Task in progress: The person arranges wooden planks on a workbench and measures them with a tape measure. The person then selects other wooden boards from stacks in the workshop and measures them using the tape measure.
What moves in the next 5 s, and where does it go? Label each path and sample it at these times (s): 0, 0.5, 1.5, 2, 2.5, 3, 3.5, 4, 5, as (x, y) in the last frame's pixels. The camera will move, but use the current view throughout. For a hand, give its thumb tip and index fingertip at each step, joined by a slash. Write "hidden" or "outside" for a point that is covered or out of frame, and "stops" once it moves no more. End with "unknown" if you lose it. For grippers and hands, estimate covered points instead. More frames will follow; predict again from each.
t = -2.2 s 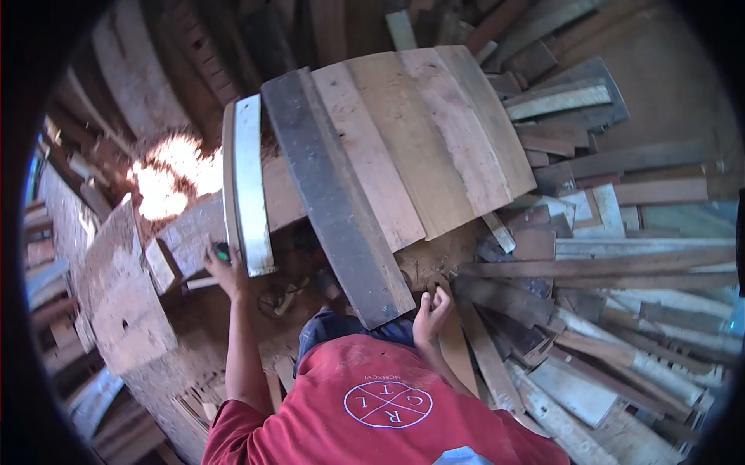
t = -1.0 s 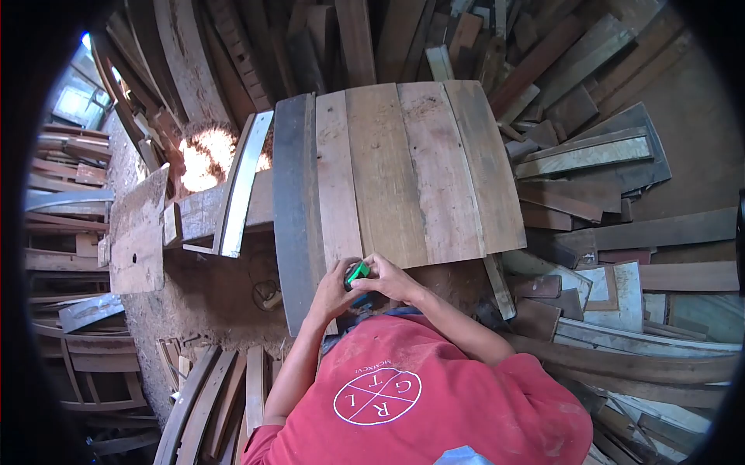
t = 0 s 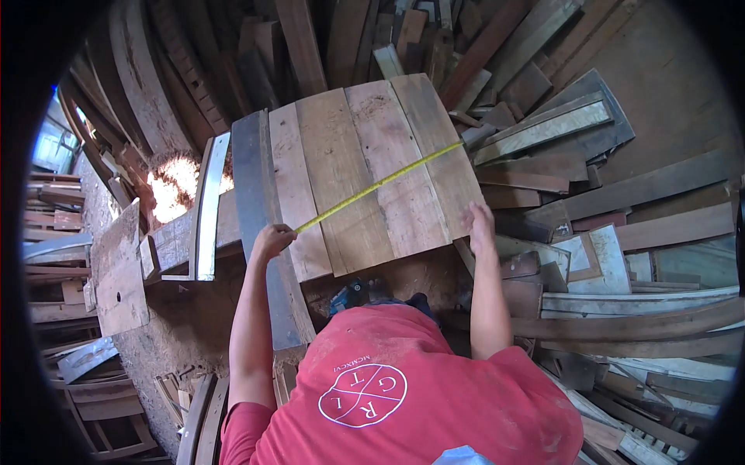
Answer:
green and black tape measure: (286, 235) (282, 226) (235, 244) (234, 244) (234, 243) (240, 249) (275, 223) (346, 191) (337, 193)
left hand: (294, 237)/(292, 237) (290, 225)/(287, 226) (235, 244)/(237, 243) (235, 244)/(236, 243) (234, 242)/(235, 242) (242, 247)/(243, 248) (285, 224)/(280, 224) (353, 197)/(352, 178) (256, 311)/(247, 310)
right hand: (472, 202)/(471, 201) (465, 256)/(466, 253) (418, 306)/(423, 296) (425, 308)/(429, 300) (435, 314)/(441, 309) (416, 300)/(421, 295) (441, 310)/(445, 309) (454, 334)/(455, 336) (398, 284)/(400, 279)

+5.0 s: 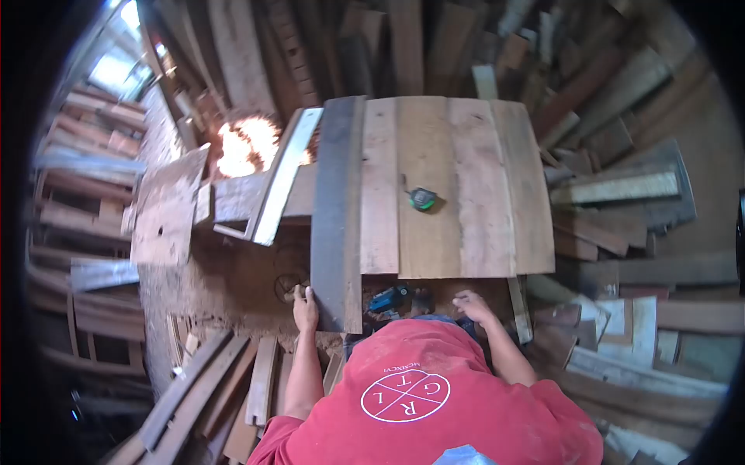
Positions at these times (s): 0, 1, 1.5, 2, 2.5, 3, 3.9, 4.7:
green and black tape measure: (421, 199) (421, 199) (421, 199) (421, 199) (421, 199) (421, 199) (423, 199) (255, 268)
long dark grey plank with brown edge: (336, 212) (302, 257) (313, 192) (508, 274) (551, 290) (607, 286) hidden hidden
left hand: (308, 288)/(297, 285) (272, 342)/(276, 349) (233, 313)/(236, 315) (424, 234)/(399, 214) (582, 283)/(565, 247) (634, 247)/(621, 239) (305, 371)/(306, 375) (234, 373)/(238, 373)
right hand: (453, 301)/(456, 297) (315, 277)/(321, 274) (317, 271)/(319, 260) (535, 314)/(532, 299) (559, 313)/(555, 304) (584, 328)/(576, 307) (426, 215)/(431, 192) (236, 283)/(245, 274)

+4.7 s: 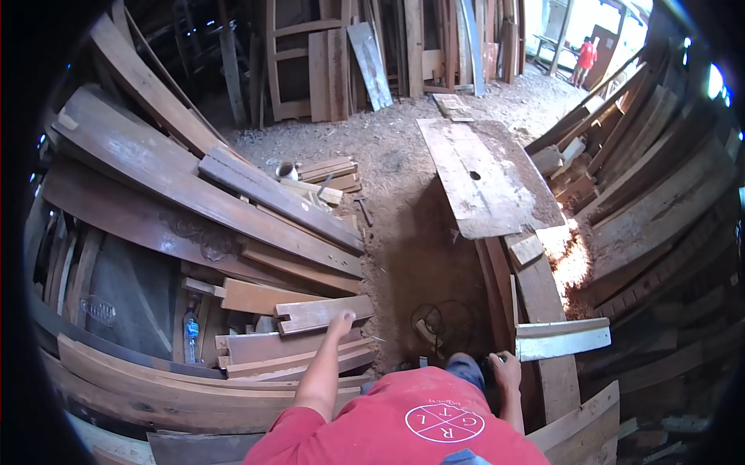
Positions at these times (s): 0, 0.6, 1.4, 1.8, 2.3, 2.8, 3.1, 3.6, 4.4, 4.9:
green and black tape measure: (501, 359) (444, 254) (413, 146) (404, 119) (423, 104) (418, 81) (417, 84) hidden hidden hidden
wide grey-painted board with rotted patch: (370, 66) (370, 66) (370, 66) (370, 66) (370, 66) (370, 66) (370, 66) (370, 66) (366, 49) (371, 39)
left hand: (354, 317)/(351, 316) (350, 276)/(351, 282) (343, 252)/(346, 255) (341, 170)/(341, 176) (356, 110)/(356, 115) (358, 112)/(360, 117) (359, 104)/(359, 108) (358, 71)/(359, 73) (354, 30)/(352, 24) (360, 24)/(358, 21)
right hand: (493, 356)/(499, 358) (442, 231)/(439, 239) (408, 125)/(408, 134) (403, 103)/(402, 108) (425, 90)/(420, 96) (417, 71)/(417, 77) (411, 78)/(415, 79) (409, 86)/(408, 91) (413, 79)/(417, 85) (416, 73)/(422, 77)

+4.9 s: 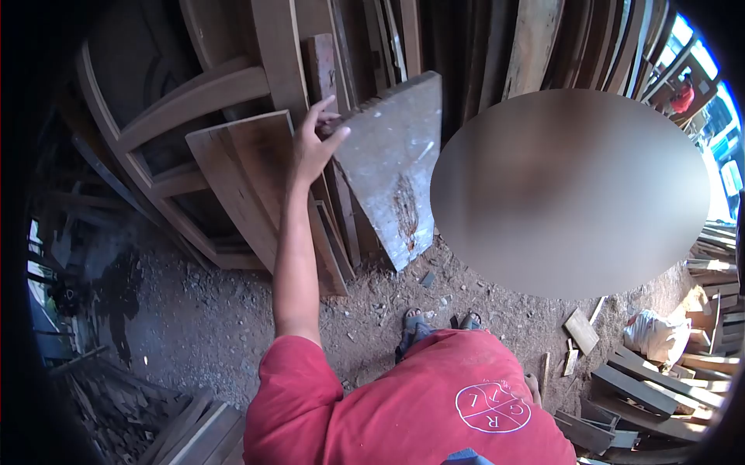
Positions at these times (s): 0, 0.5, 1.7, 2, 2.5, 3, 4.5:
wide grey-painted board with rotted patch: (398, 169) (418, 202) (353, 314) (337, 332) (345, 325) (363, 321) (399, 176)
left hand: (346, 133)/(332, 102) (405, 202)/(396, 199) (258, 334)/(272, 312) (249, 359)/(262, 340) (250, 346)/(264, 327) (289, 316)/(281, 285) (366, 110)/(335, 100)
right hand: (515, 370)/(522, 376) (524, 361)/(529, 370) (520, 362)/(527, 369) (518, 337)/(526, 342) (518, 345)/(522, 354) (522, 373)/(524, 380) (508, 371)/(508, 369)

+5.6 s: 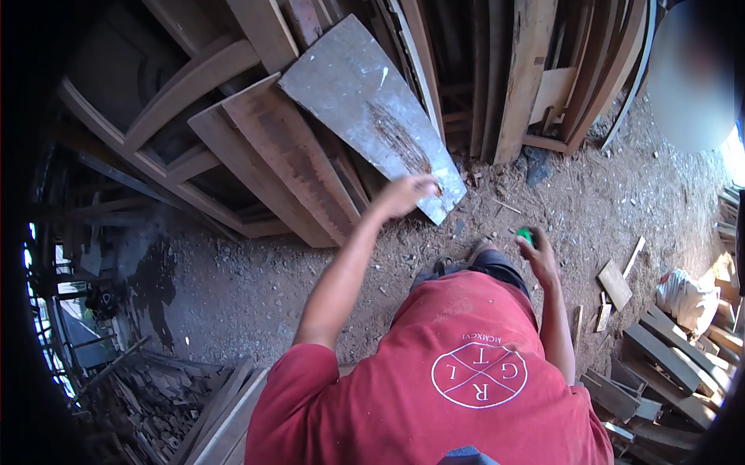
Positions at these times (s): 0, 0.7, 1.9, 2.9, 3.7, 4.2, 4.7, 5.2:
green and black tape measure: (525, 238) (430, 131) (433, 144) (445, 162) (445, 183) (433, 180) (438, 153) (425, 157)
left hand: (433, 187)/(433, 178) (319, 49)/(312, 50) (321, 46)/(310, 47) (324, 47)/(312, 48) (313, 45)/(307, 45) (320, 47)/(316, 46) (316, 42)/(308, 45) (318, 43)/(309, 46)
right hand: (517, 239)/(522, 232) (418, 139)/(423, 142) (417, 150)/(424, 155) (429, 169)/(436, 175) (427, 193)/(433, 199) (421, 188)/(423, 189) (423, 161)/(428, 162) (408, 165)/(419, 158)

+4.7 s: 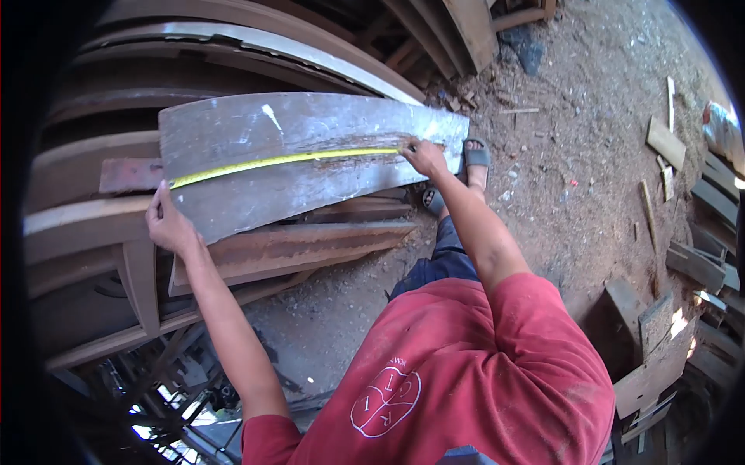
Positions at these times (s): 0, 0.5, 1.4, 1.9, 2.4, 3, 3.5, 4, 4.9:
green and black tape measure: (410, 149) (398, 159) (396, 157) (398, 174) (404, 152) (404, 150) (419, 145) (420, 144) (430, 204)
right hand: (400, 151)/(407, 144) (387, 164)/(393, 144) (386, 167)/(392, 157) (388, 180)/(392, 165) (393, 160)/(401, 160) (395, 155)/(403, 153) (411, 152)/(421, 152) (414, 153)/(427, 155) (417, 204)/(418, 200)

